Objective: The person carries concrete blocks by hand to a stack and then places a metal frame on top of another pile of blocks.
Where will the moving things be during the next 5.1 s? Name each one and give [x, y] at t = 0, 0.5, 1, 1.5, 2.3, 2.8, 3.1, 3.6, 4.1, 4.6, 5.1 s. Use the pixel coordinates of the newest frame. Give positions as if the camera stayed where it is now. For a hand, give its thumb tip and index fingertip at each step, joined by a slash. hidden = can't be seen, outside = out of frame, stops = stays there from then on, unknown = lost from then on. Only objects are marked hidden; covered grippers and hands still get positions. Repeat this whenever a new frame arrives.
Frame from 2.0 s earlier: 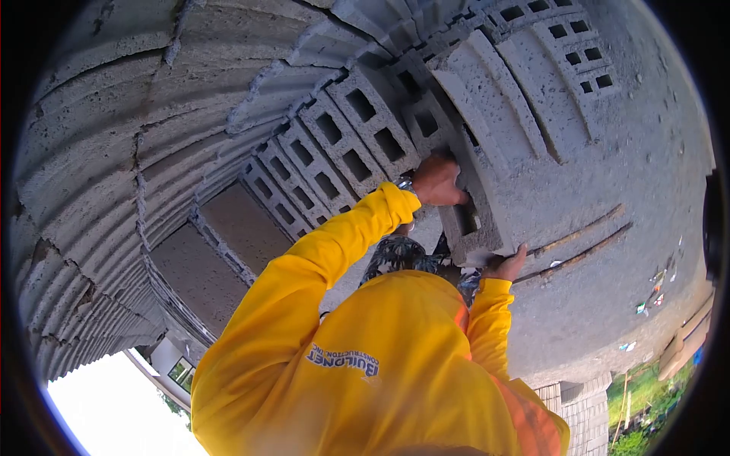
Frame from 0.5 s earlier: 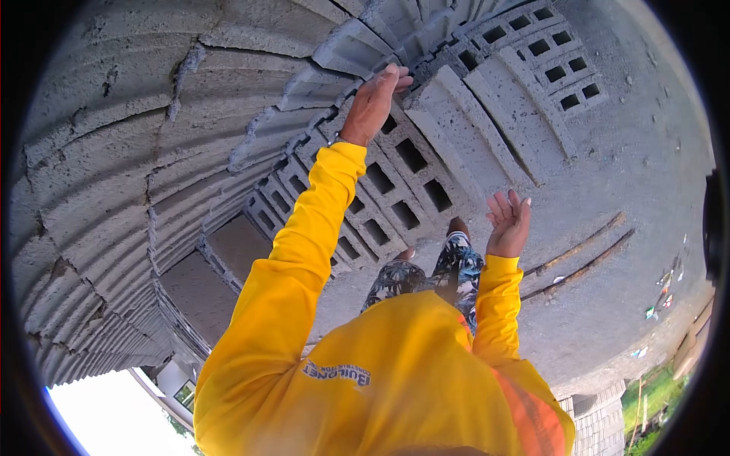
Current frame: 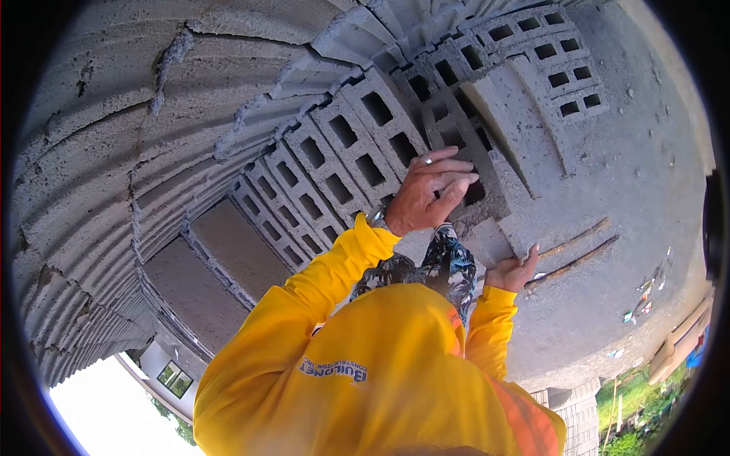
hollow concrete block: [465, 162] [473, 187] [477, 188] [437, 128] stops
hollow concrete block: [520, 123] [520, 123] [520, 123] [520, 123] [537, 128] [542, 141] [550, 161] [538, 173] [500, 129] [480, 110] [479, 111]
left hand: [464, 185]/[466, 168] [459, 192]/[456, 168] [486, 221]/[476, 208] [462, 159]/[450, 147] [519, 83]/[505, 67] [572, 194]/[571, 153] [551, 158]/[534, 130] [549, 205]/[533, 186] [511, 168]/[502, 151] [499, 142]/[487, 127] [497, 137]/[489, 115]
right hand: [537, 247]/[527, 235] [530, 254]/[519, 243] [531, 266]/[515, 250] [490, 184]/[479, 173] [580, 188]/[560, 176] [604, 227]/[590, 212] [592, 244]/[577, 231] [577, 278]/[561, 269] [538, 207]/[528, 197] [524, 172]/[516, 165] [523, 178]/[506, 175]

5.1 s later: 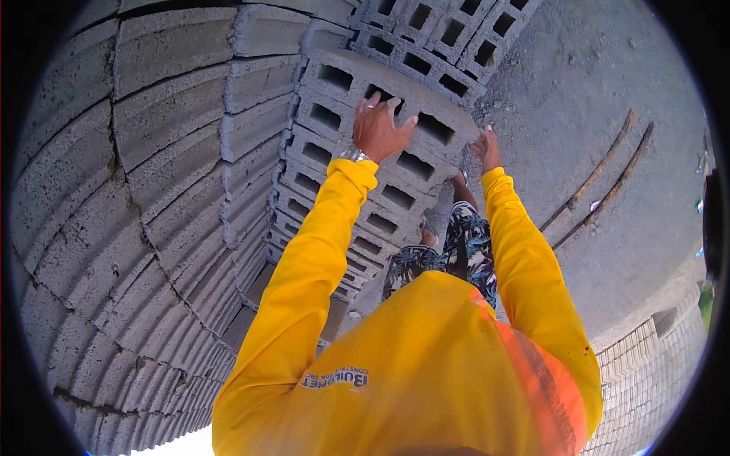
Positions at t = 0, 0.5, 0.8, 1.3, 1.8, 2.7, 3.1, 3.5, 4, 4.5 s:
bunch of metal three-hole frames: hidden hidden [286, 382] [286, 382] [286, 382] [293, 378] [275, 389] [286, 408] [317, 396] [334, 395]
left hand: [409, 120]/[393, 104] [369, 260]/[364, 251] [390, 315]/[392, 313] [419, 345]/[423, 342] [446, 361]/[450, 356] [311, 412]/[311, 400] [299, 419]/[298, 413] [310, 420]/[307, 417] [333, 408]/[332, 406] [342, 407]/[346, 406]
right hand: [489, 131]/[477, 135] [506, 234]/[508, 232] [494, 241]/[498, 234] [459, 270]/[466, 260] [422, 286]/[429, 276] [277, 393]/[267, 391] [268, 391]/[265, 387] [279, 412]/[275, 410] [312, 407]/[310, 405] [328, 399]/[325, 397]

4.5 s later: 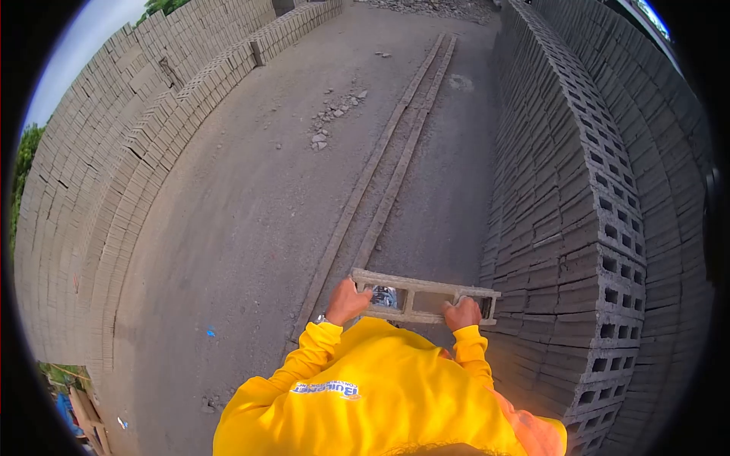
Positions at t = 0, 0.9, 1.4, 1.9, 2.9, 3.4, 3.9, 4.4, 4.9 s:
bunch of metal three-hole frames: [424, 300] [483, 83] [470, 41] [480, 23] outside outside outside [510, 2] [520, 2]
left hand: [372, 289]/[361, 287] [460, 56]/[453, 57] [452, 24]/[447, 26] [467, 7]/[462, 8] outside outside outside outside outside
right hand: [447, 303]/[458, 306] [493, 77]/[500, 83] [478, 34]/[483, 38] [486, 18]/[490, 21] outside outside outside [513, 1]/[515, 3] [523, 2]/[524, 3]

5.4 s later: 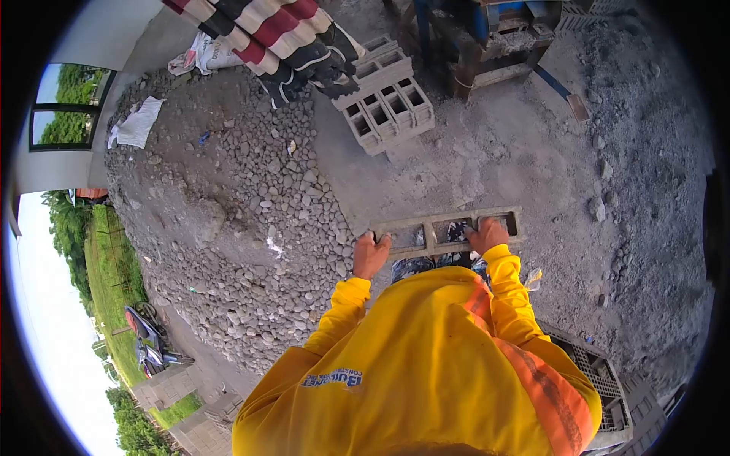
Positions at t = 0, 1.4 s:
bunch of metal three-hole frames: [445, 234] [385, 101]
left hand: [387, 237]/[377, 243] [357, 121]/[350, 128]
right hand: [467, 231]/[481, 228] [410, 86]/[416, 80]

